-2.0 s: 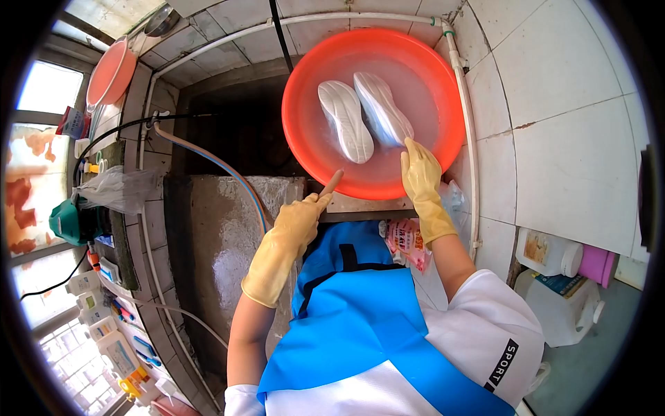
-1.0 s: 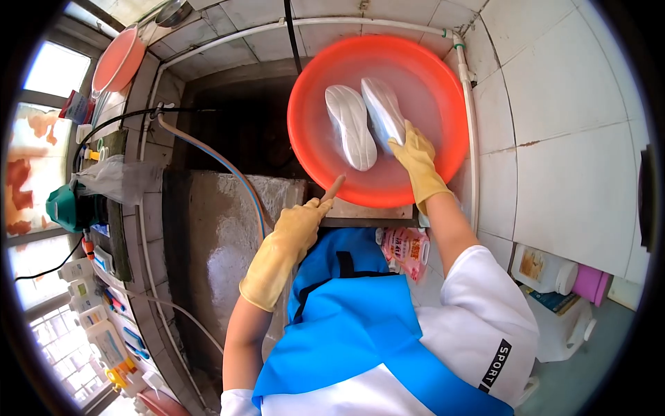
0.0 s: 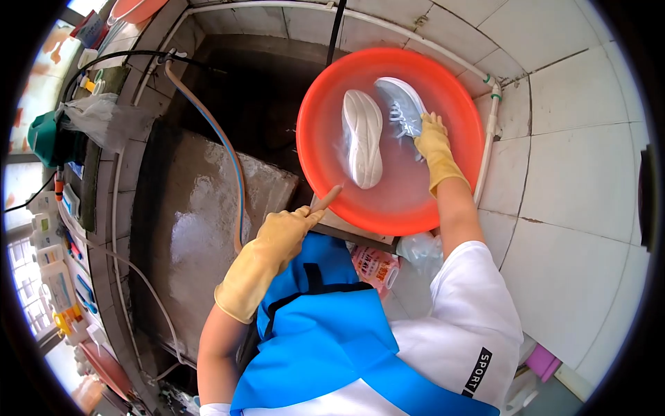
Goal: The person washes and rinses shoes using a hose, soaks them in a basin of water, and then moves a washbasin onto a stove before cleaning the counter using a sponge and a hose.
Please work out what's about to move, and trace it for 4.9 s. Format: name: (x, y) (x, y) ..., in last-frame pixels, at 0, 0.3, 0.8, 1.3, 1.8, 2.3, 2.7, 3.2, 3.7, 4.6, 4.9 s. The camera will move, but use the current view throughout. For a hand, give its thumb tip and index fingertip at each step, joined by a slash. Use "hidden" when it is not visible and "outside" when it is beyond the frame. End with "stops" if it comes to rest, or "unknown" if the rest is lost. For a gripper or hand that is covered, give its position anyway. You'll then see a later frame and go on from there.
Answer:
pink hose with blue stripe: (240, 192) (241, 192) (240, 193) (240, 194) (241, 195) (242, 198) (241, 197) (241, 193) (241, 189) (238, 178) (239, 175)
light blue sneaker with white sole: (363, 137) (363, 137) (363, 137) (363, 137) (357, 129) (373, 130) (376, 119) (365, 106) (355, 102) (378, 113) (382, 109)
light blue sneaker with white sole: (404, 111) (416, 121) (422, 130) stops
right hand: (417, 139)/(426, 113) (427, 135)/(435, 126) (453, 143)/(454, 143) (384, 163)/(404, 143) (359, 155)/(372, 140) (390, 148)/(384, 161) (382, 132)/(392, 131) (385, 125)/(397, 123) (364, 110)/(377, 93) (378, 142)/(385, 137) (362, 111)/(391, 101)

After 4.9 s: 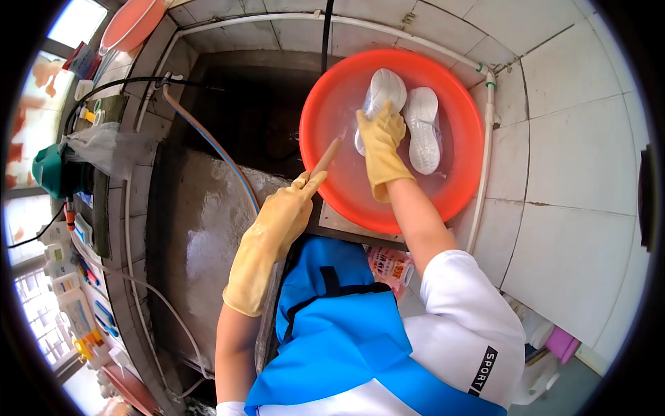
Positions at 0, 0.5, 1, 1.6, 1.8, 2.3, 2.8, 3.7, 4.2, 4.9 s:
pink hose with blue stripe: (248, 190) (247, 186) (250, 193) (251, 194) (251, 196) (243, 190) (230, 166) (243, 198) stops
light blue sneaker with white sole: (380, 110) (385, 124) (377, 138) (368, 141) stops
left hand: (305, 197)/(319, 173) (303, 203)/(316, 177) (322, 209)/(331, 182) (317, 214)/(331, 189) (315, 215)/(330, 188) (273, 212)/(284, 180) (193, 192)/(196, 168) (191, 279)/(181, 273) (214, 304)/(202, 293) (229, 300)/(217, 288)
right hand: (361, 115)/(388, 102) (372, 142)/(398, 119) (377, 158)/(399, 131) (392, 150)/(410, 135) (395, 151)/(411, 136) (321, 125)/(312, 128) (224, 113)/(226, 115) (175, 48)/(187, 47) (411, 140)/(438, 120) (411, 143)/(437, 126)

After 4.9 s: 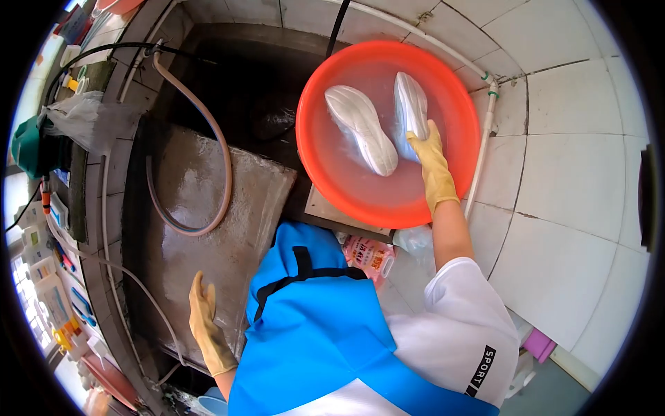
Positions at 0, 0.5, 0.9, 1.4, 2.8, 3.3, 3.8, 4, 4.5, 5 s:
light blue sneaker with white sole: (361, 130) (361, 130) (361, 130) (361, 130) (352, 131) (357, 105) stops
light blue sneaker with white sole: (410, 115) (400, 113) (382, 109) (377, 107) (394, 118) (402, 116) (394, 125) (396, 126) (388, 125) (399, 132)
left hand: (210, 288)/(198, 275) (219, 289)/(206, 275) (224, 294)/(210, 281) (222, 293)/(210, 283) (226, 289)/(214, 277) (224, 294)/(212, 282) (223, 295)/(212, 283) (223, 294)/(211, 282) (218, 290)/(206, 278) (215, 278)/(205, 262)
right hand: (408, 139)/(435, 126) (413, 130)/(422, 117) (404, 123)/(405, 108) (386, 95)/(390, 86) (357, 175)/(382, 165) (400, 129)/(415, 114) (386, 127)/(396, 117) (393, 128)/(401, 116) (382, 140)/(407, 129) (324, 144)/(350, 127)

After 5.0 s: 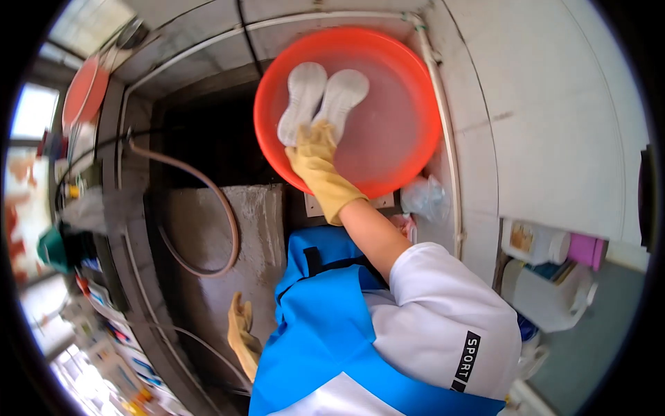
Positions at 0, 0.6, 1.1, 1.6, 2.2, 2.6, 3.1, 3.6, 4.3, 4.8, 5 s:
light blue sneaker with white sole: (301, 102) (301, 102) (301, 102) (307, 90) (314, 104) (302, 99) (326, 91) (348, 87) (357, 92) (354, 97) (357, 92)
light blue sneaker with white sole: (338, 106) (340, 105) (343, 105) (352, 135) stops
left hand: (249, 304)/(237, 294) (239, 291)/(220, 273) (234, 305)/(223, 297) (254, 329)/(242, 323) (264, 322)/(252, 317) (268, 324)/(256, 318) (276, 330)/(264, 325) (272, 328)/(260, 323) (275, 324)/(265, 319) (265, 319)/(255, 312) (267, 317)/(258, 311)
right hand: (288, 149)/(302, 125) (323, 112)/(322, 124) (305, 125)/(324, 104) (295, 97)/(324, 95) (317, 100)/(329, 104) (284, 118)/(297, 90) (319, 108)/(344, 81) (349, 105)/(362, 90) (349, 82)/(348, 94) (365, 123)/(364, 120) (360, 121)/(358, 118)

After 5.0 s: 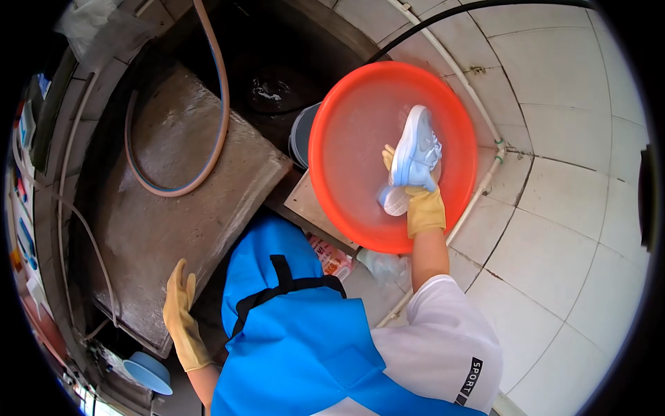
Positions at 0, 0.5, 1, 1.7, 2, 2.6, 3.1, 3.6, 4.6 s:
light blue sneaker with white sole: (416, 150) (414, 144) (407, 140) (380, 130) (387, 134) (408, 173) (402, 176) (402, 174) (375, 131)
light blue sneaker with white sole: (400, 194) (400, 194) (400, 194) (400, 194) (400, 194) hidden hidden hidden (414, 162)
left hand: (191, 281)/(182, 267) (194, 281)/(184, 269) (197, 284)/(186, 270) (198, 276)/(189, 261) (197, 272)/(188, 256) (205, 253)/(199, 236) (195, 250)/(191, 231) (203, 259)/(196, 242) (203, 259)/(195, 242)
right hand: (396, 171)/(395, 165) (395, 162)/(395, 155) (392, 165)/(392, 156) (388, 138)/(378, 132) (384, 148)/(374, 143) (397, 173)/(389, 165) (401, 177)/(392, 170) (401, 178)/(393, 169) (412, 166)/(424, 164)

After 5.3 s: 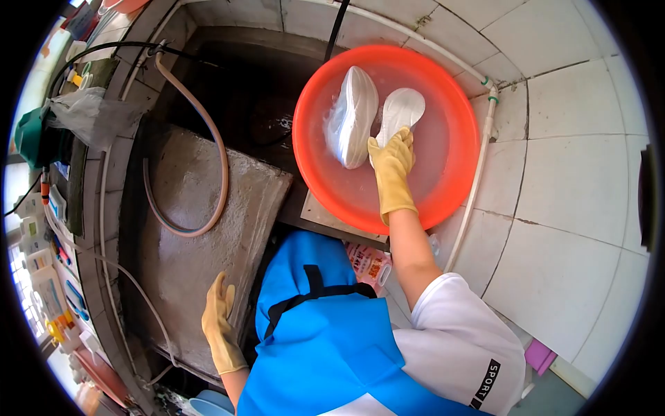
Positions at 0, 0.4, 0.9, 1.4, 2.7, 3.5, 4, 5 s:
light blue sneaker with white sole: (351, 116) (351, 116) (351, 116) (350, 121) (356, 135) (356, 135) (356, 135) (359, 118)
right hand: (372, 140)/(408, 129) (401, 144)/(418, 130) (350, 127)/(366, 109) (336, 126)/(343, 108) (397, 135)/(408, 106) (402, 137)/(419, 112) (401, 137)/(410, 105) (343, 131)/(355, 103)

